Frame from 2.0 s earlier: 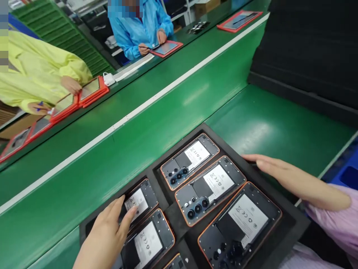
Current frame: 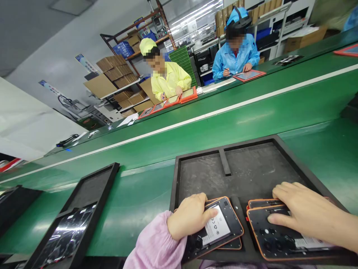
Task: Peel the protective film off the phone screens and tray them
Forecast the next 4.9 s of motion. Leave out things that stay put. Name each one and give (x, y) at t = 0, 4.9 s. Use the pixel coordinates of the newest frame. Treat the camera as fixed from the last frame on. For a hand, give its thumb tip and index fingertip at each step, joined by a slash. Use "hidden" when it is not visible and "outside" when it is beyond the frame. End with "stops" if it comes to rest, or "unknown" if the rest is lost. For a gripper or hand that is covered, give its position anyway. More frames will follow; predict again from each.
stack of orange-edged phones: (246, 228) (324, 259)
right hand: (271, 213)/(282, 212) (316, 251)/(334, 209)

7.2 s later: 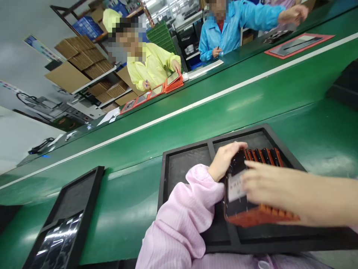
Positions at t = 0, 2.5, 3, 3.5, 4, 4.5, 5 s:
stack of orange-edged phones: (257, 188) (314, 260) (298, 239) (290, 214) (255, 195) (250, 198) (250, 193)

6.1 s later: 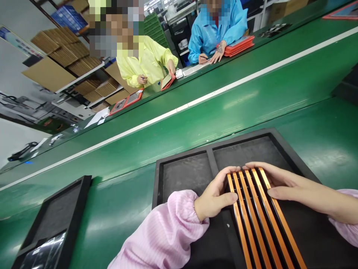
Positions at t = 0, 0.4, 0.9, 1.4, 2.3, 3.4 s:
stack of orange-edged phones: (262, 218) (262, 217) (260, 218) (261, 220) (263, 220) (268, 198)
left hand: (240, 200)/(239, 169) (243, 206)/(239, 170) (247, 197)/(238, 172) (250, 191)/(239, 172) (255, 214)/(240, 166) outside/(282, 232)
right hand: (259, 187)/(240, 166) (261, 191)/(239, 166) (255, 190)/(245, 173) (248, 184)/(244, 172) (257, 198)/(244, 161) (247, 199)/(234, 161)

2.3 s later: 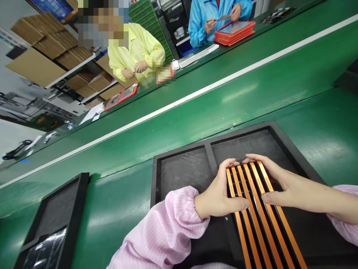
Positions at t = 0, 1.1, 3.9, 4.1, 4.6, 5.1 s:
stack of orange-edged phones: (261, 214) (266, 192) (210, 229) (215, 226) (219, 224) (212, 228)
orange-edged phone: hidden hidden (246, 150) (238, 152) (238, 144) (238, 144)
orange-edged phone: hidden hidden (203, 230) (212, 226) (218, 227) (216, 227)
clear protective film: hidden hidden hidden hidden (199, 181) (201, 215)
left hand: (254, 209)/(238, 161) outside/(279, 224) (182, 203)/(197, 196) (195, 209)/(204, 191) (215, 227)/(212, 187) (206, 210)/(205, 189)
right hand: (256, 193)/(242, 156) (245, 193)/(233, 156) (233, 148)/(226, 142) (241, 161)/(228, 149) (196, 185)/(195, 187) (232, 255)/(218, 258)

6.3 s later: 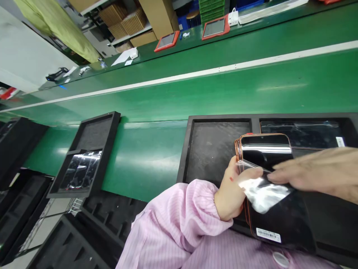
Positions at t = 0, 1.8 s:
stack of orange-edged phones: (268, 194) (260, 189)
orange-edged phone: (274, 193) (329, 183)
left hand: (266, 170)/(255, 158) (238, 160)/(238, 163)
right hand: (303, 180)/(286, 171) (324, 174)/(303, 159)

